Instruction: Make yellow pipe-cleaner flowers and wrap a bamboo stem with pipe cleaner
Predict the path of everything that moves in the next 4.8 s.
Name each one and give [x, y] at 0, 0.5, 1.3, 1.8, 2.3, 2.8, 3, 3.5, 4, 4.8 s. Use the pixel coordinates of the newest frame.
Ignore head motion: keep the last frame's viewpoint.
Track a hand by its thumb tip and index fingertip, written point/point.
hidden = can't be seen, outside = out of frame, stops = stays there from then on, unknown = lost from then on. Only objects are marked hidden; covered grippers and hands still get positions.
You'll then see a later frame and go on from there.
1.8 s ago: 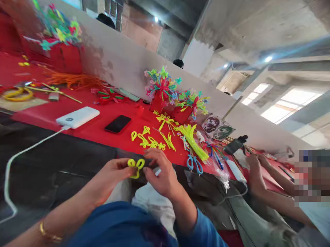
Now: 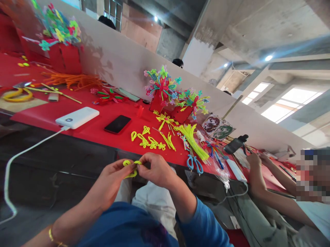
left hand: [140, 166]/[135, 167] [136, 160]/[133, 159] [143, 168]/[136, 169] [140, 163]/[136, 169] [141, 163]/[137, 167] [142, 164]/[139, 169] [142, 168]/[139, 168] [136, 169]/[137, 167] [141, 168]/[136, 167] [142, 168]/[137, 166]
right hand: [139, 168]/[138, 169] [136, 167]/[135, 167] [139, 160]/[142, 163] [141, 165]/[134, 164] [144, 163]/[138, 166] [145, 162]/[139, 166] [144, 164]/[139, 167] [139, 169]/[141, 171] [140, 167]/[136, 166] [137, 161]/[138, 165]

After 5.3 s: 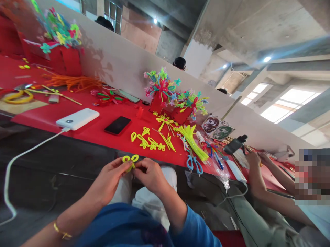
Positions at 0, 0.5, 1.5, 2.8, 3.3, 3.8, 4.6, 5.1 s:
left hand: [138, 163]/[133, 163] [138, 169]/[133, 171] [137, 165]/[133, 168] [140, 167]/[136, 167] [139, 167]/[135, 165] [139, 174]/[138, 169] [140, 168]/[136, 166] [138, 166]/[135, 163]
right hand: [131, 171]/[131, 171] [138, 172]/[134, 173] [140, 168]/[133, 165] [138, 164]/[139, 166] [137, 169]/[138, 170] [139, 166]/[139, 168] [138, 163]/[141, 167] [140, 161]/[140, 164]

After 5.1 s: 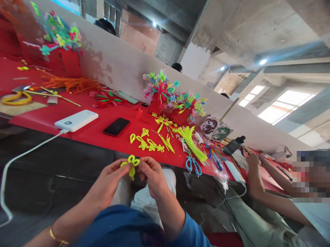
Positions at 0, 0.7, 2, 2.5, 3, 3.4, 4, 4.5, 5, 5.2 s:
yellow pipe-cleaner flower: [131, 165] [133, 171] [133, 167] [135, 165] [135, 167] [135, 169] [134, 171] [133, 169] stops
left hand: [137, 166]/[133, 163] [137, 171]/[134, 172] [140, 168]/[136, 167] [139, 168]/[138, 169] [140, 169]/[138, 171] [141, 170]/[138, 169] [139, 176]/[136, 175] [134, 173]/[137, 171] [141, 170]/[137, 171] [139, 170]/[136, 172]
right hand: [139, 162]/[139, 164] [137, 168]/[138, 172] [138, 167]/[139, 170] [141, 166]/[140, 167] [142, 168]/[134, 170] [142, 170]/[135, 172] [138, 175]/[139, 173] [138, 172]/[137, 171] [141, 166]/[142, 168] [139, 167]/[141, 169]

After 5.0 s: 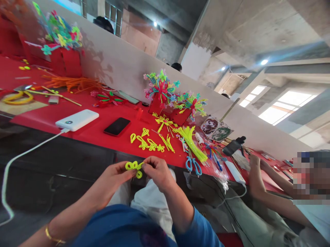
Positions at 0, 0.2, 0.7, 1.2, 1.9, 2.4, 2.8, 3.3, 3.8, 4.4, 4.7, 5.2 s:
right hand: [142, 166]/[142, 168] [140, 167]/[141, 169] [139, 170]/[137, 164] [141, 170]/[136, 172] [139, 171]/[140, 174] [138, 168]/[138, 171] [136, 170]/[135, 174] [142, 167]/[142, 169] [142, 168]/[141, 169] [142, 165]/[141, 168] [139, 170]/[139, 169] [148, 170]/[143, 165]

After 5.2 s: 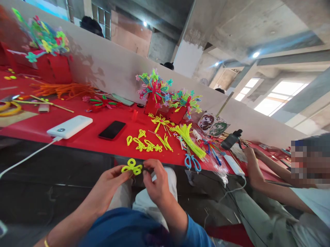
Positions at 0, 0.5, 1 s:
left hand: [137, 173]/[134, 171] [141, 179]/[137, 176] [139, 172]/[136, 172]
right hand: [144, 172]/[138, 167] [137, 175]/[135, 177] [136, 173]/[136, 175]

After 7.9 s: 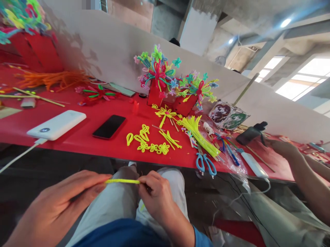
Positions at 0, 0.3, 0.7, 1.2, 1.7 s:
yellow pipe cleaner: [129, 181] [133, 180] [135, 181] [138, 180] [141, 180]
right hand: [140, 183]/[132, 188] [141, 184]/[134, 187] [140, 182]/[136, 179] [140, 183]/[137, 186] [141, 179]/[143, 181]

